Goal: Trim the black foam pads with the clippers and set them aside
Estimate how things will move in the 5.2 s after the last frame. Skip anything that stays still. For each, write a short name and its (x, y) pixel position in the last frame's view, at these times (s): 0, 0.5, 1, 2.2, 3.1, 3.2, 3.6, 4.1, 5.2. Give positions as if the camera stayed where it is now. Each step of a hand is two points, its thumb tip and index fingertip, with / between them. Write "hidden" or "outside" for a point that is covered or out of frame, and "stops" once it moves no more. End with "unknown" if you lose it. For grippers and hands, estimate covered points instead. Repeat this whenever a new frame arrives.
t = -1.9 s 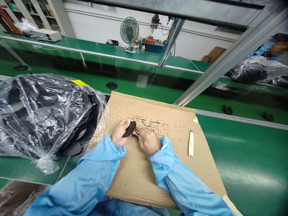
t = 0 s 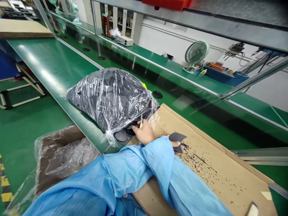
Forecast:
black oval foam pad: hidden hidden (184, 139) (193, 157) (196, 156) (194, 156) (192, 154) (193, 158) (193, 158)
metal clippers with cream handles: (141, 124) (141, 131) (205, 156) (209, 171) (207, 170) (204, 169) (199, 166) (206, 170) (206, 169)
right hand: (134, 126)/(138, 125) (133, 125)/(140, 124) (190, 146)/(195, 143) (197, 161)/(200, 158) (198, 162)/(198, 163) (195, 161)/(194, 163) (193, 160)/(192, 161) (196, 161)/(197, 161) (196, 162)/(196, 159)

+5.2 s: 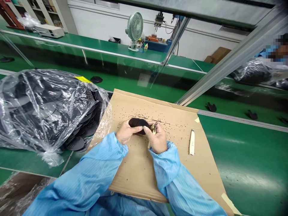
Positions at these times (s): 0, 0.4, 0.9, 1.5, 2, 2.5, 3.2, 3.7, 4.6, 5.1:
black crescent-notched foam pad: (134, 123) (139, 125) (139, 126) (134, 122) (135, 126) (138, 123) (132, 119) (134, 120) (137, 124) (137, 125)
black oval foam pad: (144, 125) (141, 129) (141, 128) (143, 125) (146, 128) (147, 128) (153, 126) (160, 122) (166, 122) (166, 122)
metal clippers with cream handles: (153, 128) (151, 133) (152, 134) (154, 130) (155, 131) (154, 134) (159, 135) (163, 134) (168, 132) (169, 132)
left hand: (143, 127)/(143, 123) (141, 122)/(142, 124) (141, 125)/(143, 126) (142, 125)/(141, 121) (145, 131)/(141, 126) (143, 129)/(141, 118) (135, 116)/(135, 116) (135, 116)/(135, 117) (140, 120)/(138, 122) (140, 121)/(139, 122)
right hand: (145, 128)/(147, 125) (145, 130)/(144, 127) (146, 130)/(144, 128) (146, 127)/(147, 124) (144, 130)/(145, 127) (143, 129)/(145, 126) (153, 125)/(152, 123) (162, 121)/(161, 121) (168, 121)/(166, 121) (169, 120)/(167, 120)

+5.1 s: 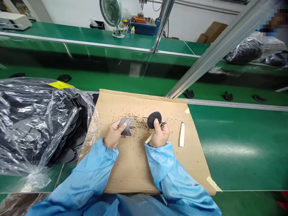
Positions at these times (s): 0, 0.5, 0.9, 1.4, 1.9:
black oval foam pad: (154, 120) (154, 120) (154, 120) (140, 127) (137, 125)
metal clippers with cream handles: (157, 130) (157, 130) (157, 130) (148, 126) (135, 131)
right hand: (156, 119)/(155, 118) (156, 119)/(155, 118) (156, 119)/(155, 118) (141, 125)/(141, 122) (133, 130)/(134, 131)

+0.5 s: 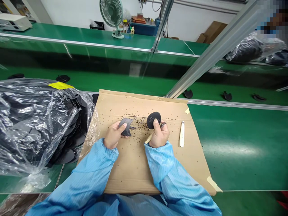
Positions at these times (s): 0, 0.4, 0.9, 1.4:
black oval foam pad: (154, 120) (154, 120) (140, 127) (136, 125)
metal clippers with cream handles: (157, 130) (157, 130) (147, 126) (135, 131)
right hand: (156, 119)/(155, 119) (156, 119)/(155, 119) (141, 125)/(140, 122) (133, 131)/(133, 131)

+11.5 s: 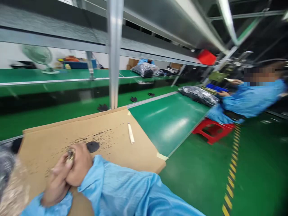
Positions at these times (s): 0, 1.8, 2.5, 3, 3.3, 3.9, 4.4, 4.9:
black crescent-notched foam pad: hidden hidden hidden (59, 159) (55, 157) (62, 156) (63, 156) (59, 153)
metal clippers with cream handles: (70, 157) (79, 152) (84, 149) (87, 147) (87, 146) (81, 151) (83, 151) (84, 150)
right hand: (58, 170)/(70, 147) (70, 159)/(72, 154) unknown

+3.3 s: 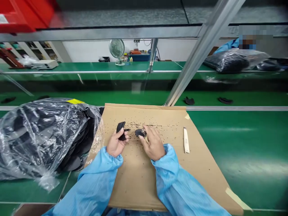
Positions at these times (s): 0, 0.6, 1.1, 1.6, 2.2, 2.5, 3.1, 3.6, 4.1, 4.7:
black crescent-notched foam pad: (121, 131) (125, 133) (125, 133) (124, 130) (124, 135) (126, 137) (127, 138) (127, 129) (121, 130) (127, 133)
metal clippers with cream handles: (145, 134) (138, 136) (139, 137) (140, 136) (136, 140) (134, 142) (133, 142) (146, 133) (144, 132) (149, 137)
left hand: (125, 129)/(124, 129) (127, 131)/(127, 132) (128, 132)/(127, 132) (126, 129)/(124, 128) (126, 130)/(127, 128) (129, 131)/(129, 130) (130, 131)/(130, 130) (123, 128)/(120, 127) (126, 130)/(125, 129) (135, 136)/(133, 130)
right hand: (142, 135)/(142, 125) (137, 139)/(137, 131) (139, 138)/(137, 132) (138, 138)/(137, 132) (136, 141)/(134, 133) (135, 144)/(132, 134) (138, 145)/(132, 137) (145, 134)/(143, 129) (144, 133)/(141, 131) (143, 133)/(142, 133)

